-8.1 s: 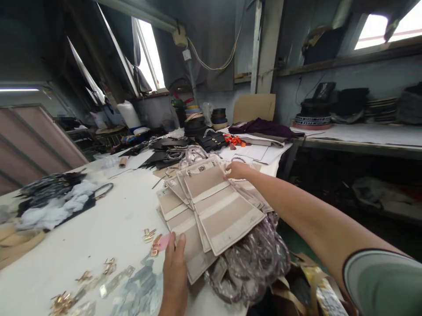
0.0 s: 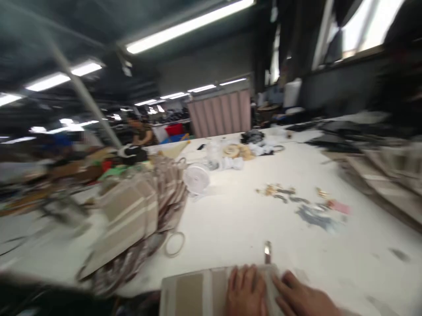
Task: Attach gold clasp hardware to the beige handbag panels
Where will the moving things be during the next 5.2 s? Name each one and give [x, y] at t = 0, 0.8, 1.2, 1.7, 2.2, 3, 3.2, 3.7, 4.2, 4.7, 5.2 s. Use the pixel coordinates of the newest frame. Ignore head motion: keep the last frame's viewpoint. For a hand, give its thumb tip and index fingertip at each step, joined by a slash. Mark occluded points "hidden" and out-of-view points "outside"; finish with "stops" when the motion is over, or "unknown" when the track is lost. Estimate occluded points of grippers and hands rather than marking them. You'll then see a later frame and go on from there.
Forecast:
beige handbag panel with handles: [214, 294] [227, 309] stops
metal hand tool: hidden hidden hidden hidden [415, 286] [330, 314] [335, 312] outside hidden hidden hidden
narrow silver backing plate: hidden hidden hidden [344, 239] [351, 233] [285, 269] [286, 268] [288, 266] [274, 277] [275, 275] [276, 274]
left hand: [266, 293]/[270, 276] [258, 284]/[267, 271] [254, 282]/[266, 269] [259, 283]/[268, 269] [263, 288]/[271, 272] [269, 295]/[270, 273] stops

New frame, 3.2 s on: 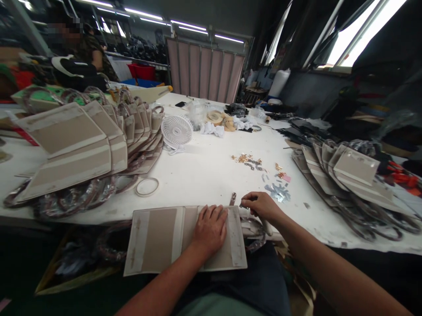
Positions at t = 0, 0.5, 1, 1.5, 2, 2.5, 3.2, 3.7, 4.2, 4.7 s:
metal hand tool: [266, 226] [266, 228] hidden hidden hidden hidden [272, 188] [286, 182] hidden hidden
narrow silver backing plate: [241, 205] [243, 204] [231, 212] [231, 211] [232, 211] hidden hidden hidden hidden hidden
square silver backing plate: hidden hidden hidden hidden hidden hidden hidden [268, 166] [235, 228] [235, 230]
left hand: [224, 224]/[228, 210] [224, 224]/[228, 210] [225, 223]/[228, 210] [225, 223]/[227, 209] [225, 223]/[229, 211] [229, 212]/[233, 208] [227, 208]/[230, 208] [230, 210]/[232, 210] stops
right hand: [242, 202]/[242, 203] [244, 202]/[244, 204] [234, 213]/[235, 214] [234, 211]/[235, 215] [235, 213]/[234, 214] [237, 211]/[234, 210] [268, 170]/[268, 170] [268, 170]/[268, 167] [236, 229]/[235, 227] [236, 229]/[236, 229]

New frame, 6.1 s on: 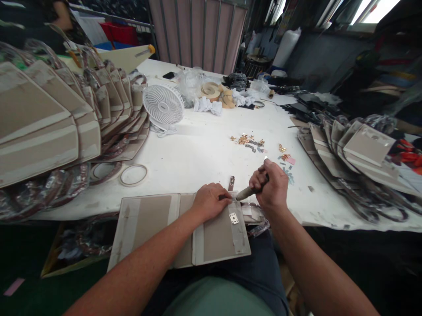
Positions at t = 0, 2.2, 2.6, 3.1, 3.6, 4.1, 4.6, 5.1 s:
square silver backing plate: [233, 218] [233, 218] [233, 218] [238, 215] [242, 214] [240, 225] [238, 226] [239, 222]
left hand: [230, 200]/[230, 200] [227, 200]/[221, 198] [227, 198]/[221, 198] [228, 196]/[222, 194] [238, 269]/[239, 226] [228, 257]/[239, 228] stops

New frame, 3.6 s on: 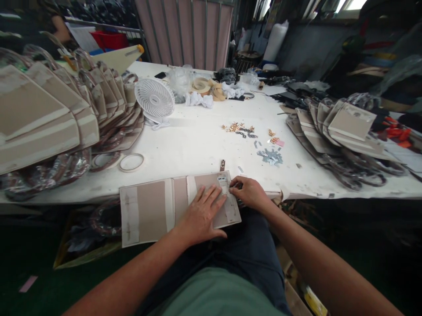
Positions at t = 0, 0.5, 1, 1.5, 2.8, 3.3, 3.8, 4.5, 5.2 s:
metal hand tool: hidden hidden hidden hidden hidden hidden [240, 181] [224, 185] [224, 186]
square silver backing plate: [230, 189] [228, 197] [226, 199] [227, 194] [223, 192] [223, 192] [223, 196] stops
left hand: [227, 234]/[227, 198] [218, 225]/[227, 200] [219, 226]/[226, 200] [220, 227]/[227, 201] [220, 228]/[226, 198] [220, 228]/[227, 199] [221, 226]/[227, 200] [220, 228]/[226, 200] [218, 229]/[226, 200]
right hand: [232, 190]/[231, 189] [230, 195]/[231, 194] [230, 195]/[231, 197] [233, 193]/[230, 193] [225, 192]/[223, 193] [227, 190]/[225, 190] [257, 157]/[253, 169] [219, 166]/[223, 181] [193, 183]/[208, 194]

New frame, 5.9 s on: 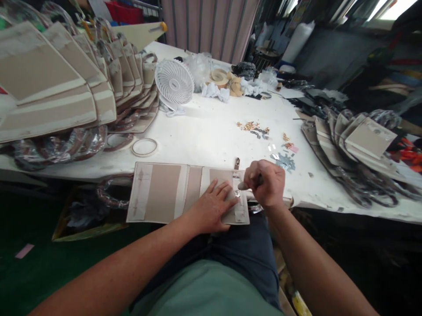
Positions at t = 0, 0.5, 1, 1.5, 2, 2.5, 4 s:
beige handbag panel with handles: [189, 193] [184, 193] [179, 203] [283, 246] [298, 224] [259, 202] [265, 201]
left hand: [229, 225]/[239, 199] [229, 221]/[240, 202] [234, 238]/[256, 230] unknown
right hand: [253, 164]/[250, 182] [258, 211]/[257, 230] [262, 243]/[256, 225] unknown

